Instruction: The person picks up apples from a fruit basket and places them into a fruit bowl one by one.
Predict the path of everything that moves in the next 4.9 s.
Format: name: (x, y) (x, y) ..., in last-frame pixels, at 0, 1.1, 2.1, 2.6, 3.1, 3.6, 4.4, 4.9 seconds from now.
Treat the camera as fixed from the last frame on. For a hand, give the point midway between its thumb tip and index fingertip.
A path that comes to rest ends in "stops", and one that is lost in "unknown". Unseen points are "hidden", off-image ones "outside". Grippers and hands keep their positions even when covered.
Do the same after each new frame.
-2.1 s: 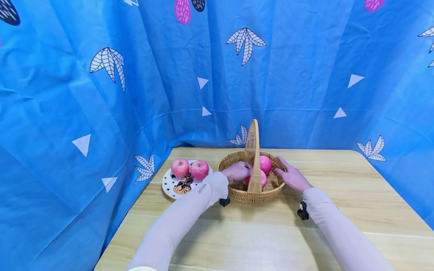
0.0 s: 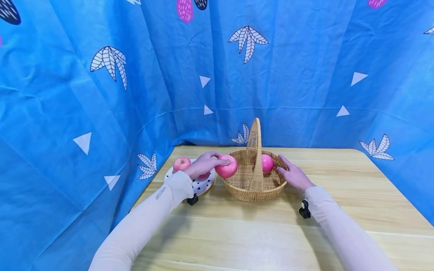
pink-red apple: (227, 166) (204, 169) (186, 178) (180, 180) (176, 180) stops
left hand: (223, 161) (199, 163) (181, 169) (175, 174) (170, 174) (167, 173) (167, 172) (167, 164)

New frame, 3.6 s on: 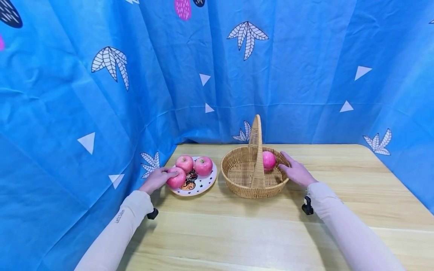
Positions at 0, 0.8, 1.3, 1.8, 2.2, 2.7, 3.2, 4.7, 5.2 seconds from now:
left hand: (170, 171) (170, 170) (170, 163) (182, 158) (192, 156) (208, 156) (222, 154) (251, 158) (257, 158)

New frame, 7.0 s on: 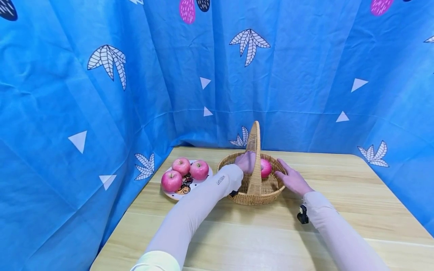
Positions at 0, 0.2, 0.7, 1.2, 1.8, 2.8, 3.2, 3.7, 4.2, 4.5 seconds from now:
pink-red apple: (264, 168) (266, 169) (265, 169) (264, 171) (263, 171) (254, 168) (250, 167) (244, 163) (237, 160) (233, 160)

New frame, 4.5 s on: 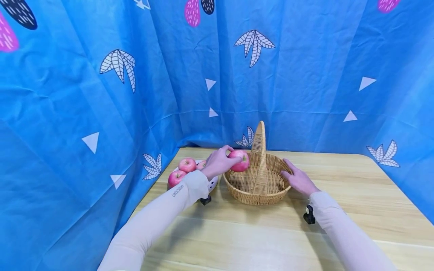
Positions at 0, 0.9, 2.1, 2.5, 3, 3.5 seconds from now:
pink-red apple: (239, 160) (220, 168) (202, 182) (201, 184) stops
left hand: (235, 156) (215, 162) (197, 175) (196, 177) (195, 178) (192, 178)

